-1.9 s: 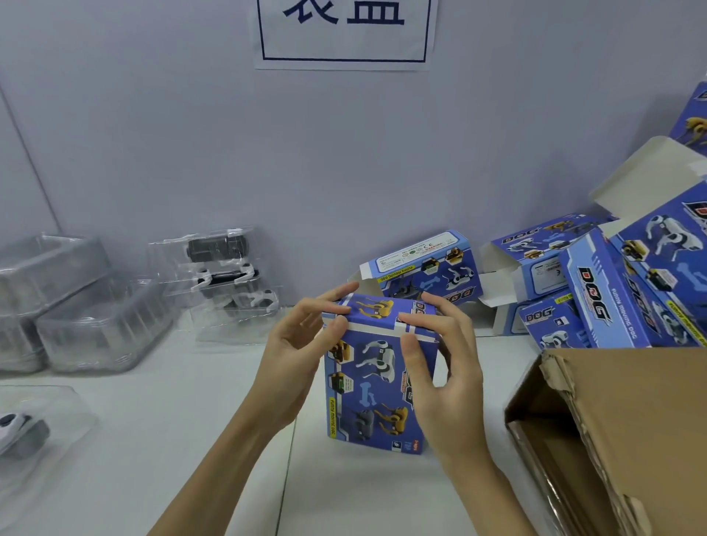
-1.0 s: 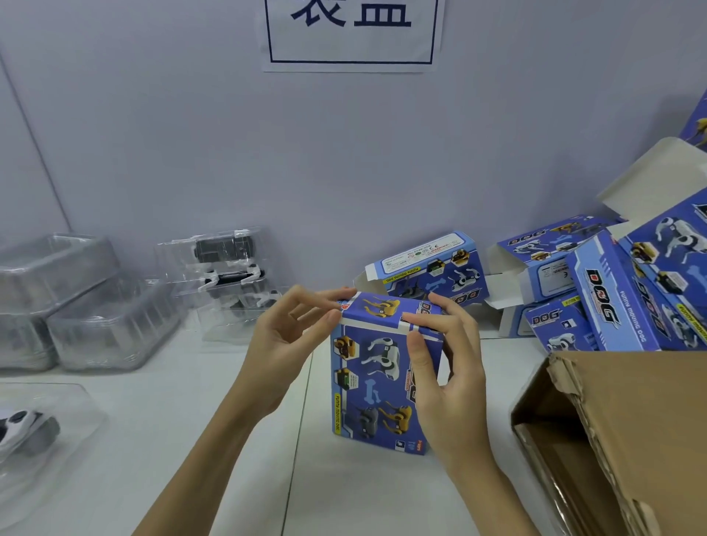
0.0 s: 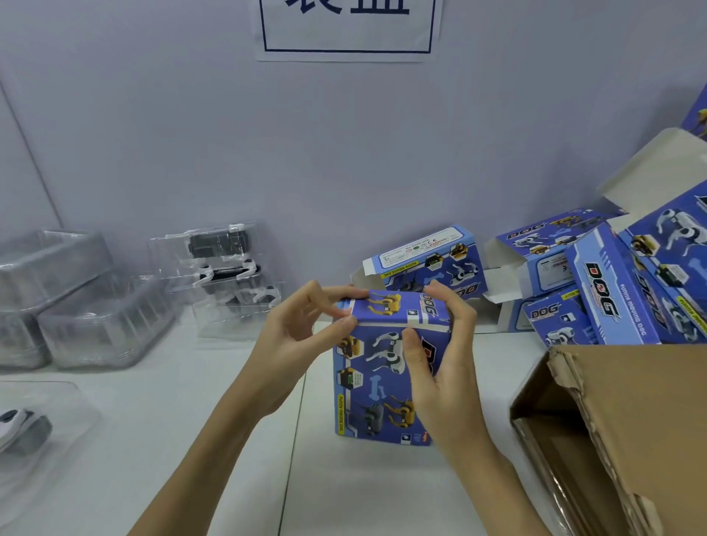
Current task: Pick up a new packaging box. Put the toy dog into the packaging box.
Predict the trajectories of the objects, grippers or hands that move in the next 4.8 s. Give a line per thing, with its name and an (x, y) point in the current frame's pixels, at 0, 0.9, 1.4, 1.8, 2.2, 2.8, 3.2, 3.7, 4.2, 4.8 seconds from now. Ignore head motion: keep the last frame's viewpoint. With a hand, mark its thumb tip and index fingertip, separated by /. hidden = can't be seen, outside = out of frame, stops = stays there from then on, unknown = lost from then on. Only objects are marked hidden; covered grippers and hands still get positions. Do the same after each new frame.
blue DOG packaging box: (389, 369) (371, 359) (391, 325) (388, 375) (396, 330) (349, 366) hidden hidden hidden hidden
blue DOG packaging box: (429, 265) (429, 265) (429, 265) (429, 265) (429, 265) (429, 265) (429, 265) (429, 265) (429, 265) (372, 290)
left hand: (352, 313)/(342, 321) (330, 303)/(335, 287) (384, 364)/(348, 300) (408, 413)/(426, 365) (338, 303)/(350, 287) (247, 328)/(294, 330) (240, 332)/(285, 355) (264, 338)/(300, 372) (262, 345)/(295, 378) (280, 353)/(300, 377)
right hand: (411, 327)/(429, 290) (384, 414)/(393, 367) (444, 327)/(414, 340) (416, 344)/(429, 343) (429, 329)/(456, 278) (403, 356)/(403, 350) unknown

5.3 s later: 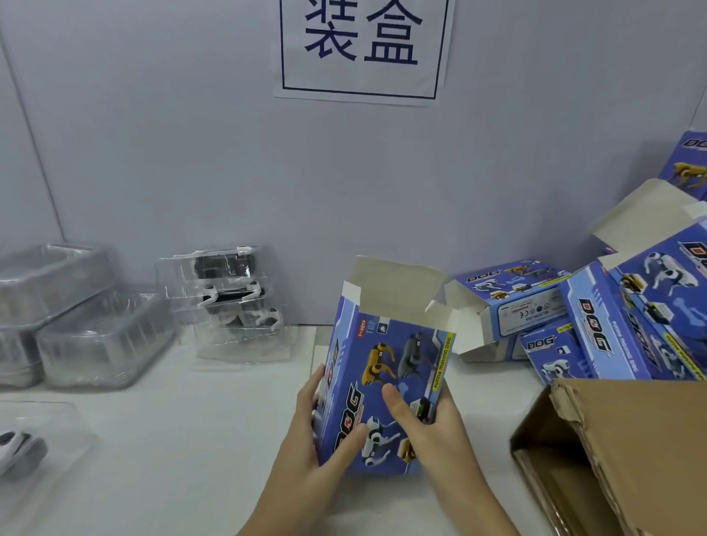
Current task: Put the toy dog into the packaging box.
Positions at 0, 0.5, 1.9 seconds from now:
blue DOG packaging box: (384, 389) (355, 385) (372, 391)
left hand: (365, 431)/(330, 366) (342, 415)/(312, 370) (351, 430)/(313, 351)
right hand: (384, 394)/(399, 367) (391, 391)/(399, 373) (378, 417)/(400, 360)

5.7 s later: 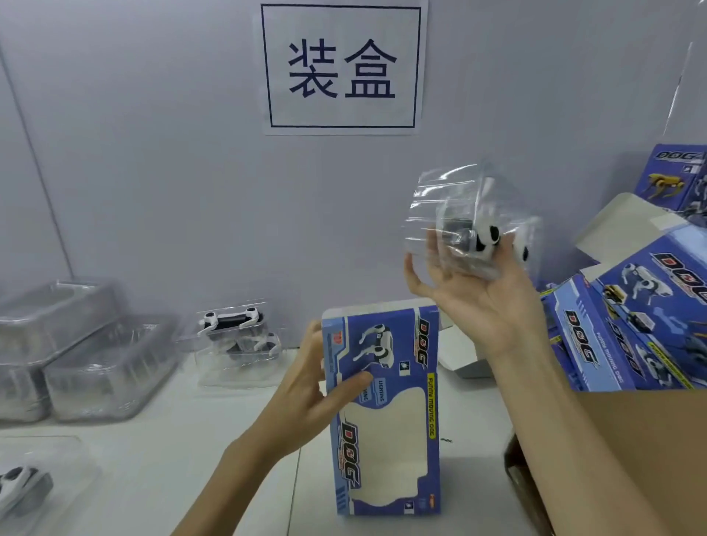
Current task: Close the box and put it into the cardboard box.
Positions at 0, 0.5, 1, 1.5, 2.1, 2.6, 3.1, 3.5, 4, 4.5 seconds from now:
blue DOG packaging box: (384, 418) (391, 421) (393, 420) (375, 403) (383, 416) (386, 414) (387, 415) (371, 414) (393, 412) (378, 432)
toy dog in clear plastic tray: (477, 230) (398, 264) (404, 284) (370, 283) (383, 415) (387, 443) (388, 448) (389, 439) (381, 361) (376, 373)
left hand: (367, 368)/(360, 327) (375, 382)/(337, 330) (372, 379)/(355, 333) (349, 362)/(329, 325) (366, 380)/(339, 342) (373, 400)/(357, 349) (362, 387)/(363, 350) (365, 384)/(373, 357) (356, 389)/(345, 360) (360, 399)/(340, 349)
right hand: (502, 225)/(462, 226) (403, 254)/(372, 281) (414, 293)/(411, 279) (425, 362)/(428, 317) (415, 377)/(438, 336) (427, 384)/(422, 346) (413, 385)/(416, 347) (407, 391)/(420, 353) (372, 405)/(441, 339) (417, 401)/(415, 349)

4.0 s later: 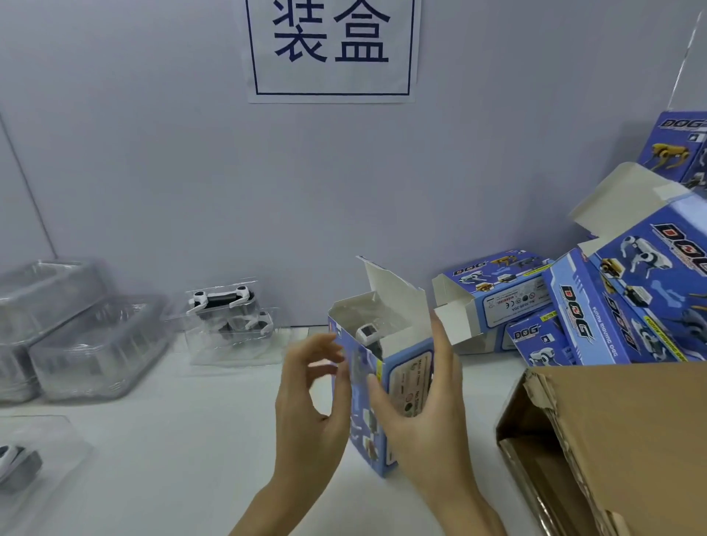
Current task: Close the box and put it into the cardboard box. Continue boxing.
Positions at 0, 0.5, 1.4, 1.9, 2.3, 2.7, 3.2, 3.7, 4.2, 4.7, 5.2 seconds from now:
blue DOG packaging box: (383, 387) (369, 407) (384, 415) (382, 414) (381, 414) (380, 414) (380, 414) (380, 414) (380, 412) (346, 382) (360, 390)
toy dog in clear plastic tray: (372, 337) (367, 349) (386, 362) hidden hidden hidden hidden hidden hidden hidden hidden
left hand: (346, 365)/(334, 335) (351, 374)/(330, 325) (351, 361)/(321, 336) (354, 364)/(348, 343) (350, 356)/(351, 340) (351, 357)/(346, 346) (356, 372)/(347, 354) (356, 370)/(348, 361) (360, 378)/(349, 359) (298, 337)/(292, 332) (285, 331)/(317, 354)
right hand: (363, 380)/(434, 313) (409, 376)/(407, 324) (427, 349)/(434, 332) (428, 358)/(440, 326) (427, 359)/(414, 335) (424, 357)/(410, 341) (422, 359)/(402, 346) (424, 361)/(412, 346) (420, 354)/(416, 331) (364, 427)/(381, 375) (403, 371)/(421, 338)

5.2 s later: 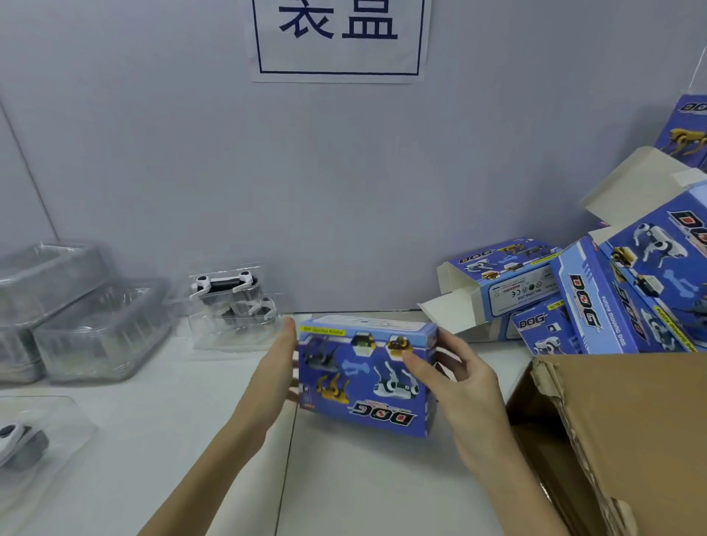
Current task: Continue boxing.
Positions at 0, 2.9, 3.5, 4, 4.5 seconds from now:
blue DOG packaging box: (666, 260) (666, 260) (666, 260) (685, 262) (399, 326)
left hand: (289, 316)/(321, 340) (248, 349)/(280, 382) (369, 494)/(352, 487) (365, 523)/(353, 500) (361, 418)/(335, 352)
right hand: (408, 357)/(426, 325) (617, 305)/(606, 319) (489, 262)/(541, 195) (625, 230)/outside (401, 269)/(440, 236)

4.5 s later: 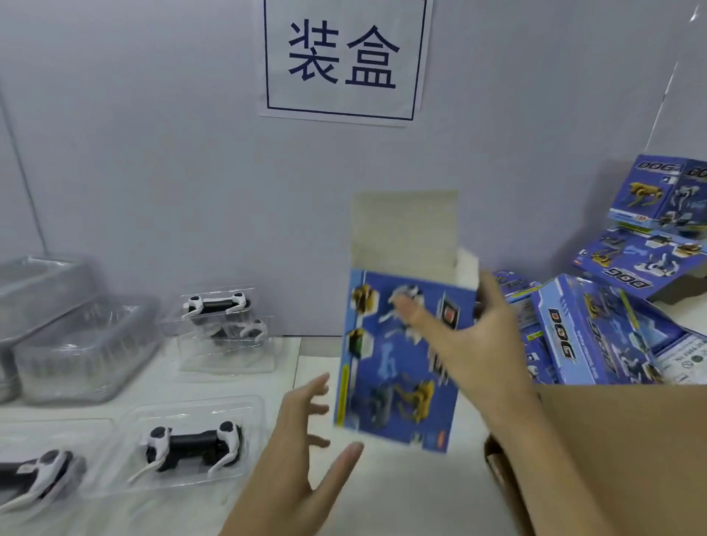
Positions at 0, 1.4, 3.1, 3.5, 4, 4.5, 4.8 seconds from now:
blue DOG packaging box: (403, 356) (390, 397) (389, 398) (389, 398) (389, 398) (389, 398) (398, 395)
toy dog in clear plastic tray: (192, 448) (192, 448) (197, 441) (211, 417) (226, 382) (306, 187) (404, 177)
left hand: (356, 444)/(332, 378) outside/(475, 517) (174, 442)/(222, 394) (196, 431)/(221, 337) (198, 387)/(226, 306) (343, 398)/(293, 337) (390, 403)/(360, 326)
right hand: (401, 301)/(434, 271) (332, 452)/(407, 375) (414, 381)/(485, 334) (209, 435)/(241, 341) (206, 399)/(214, 342) (297, 207)/(319, 164) (393, 198)/(409, 112)

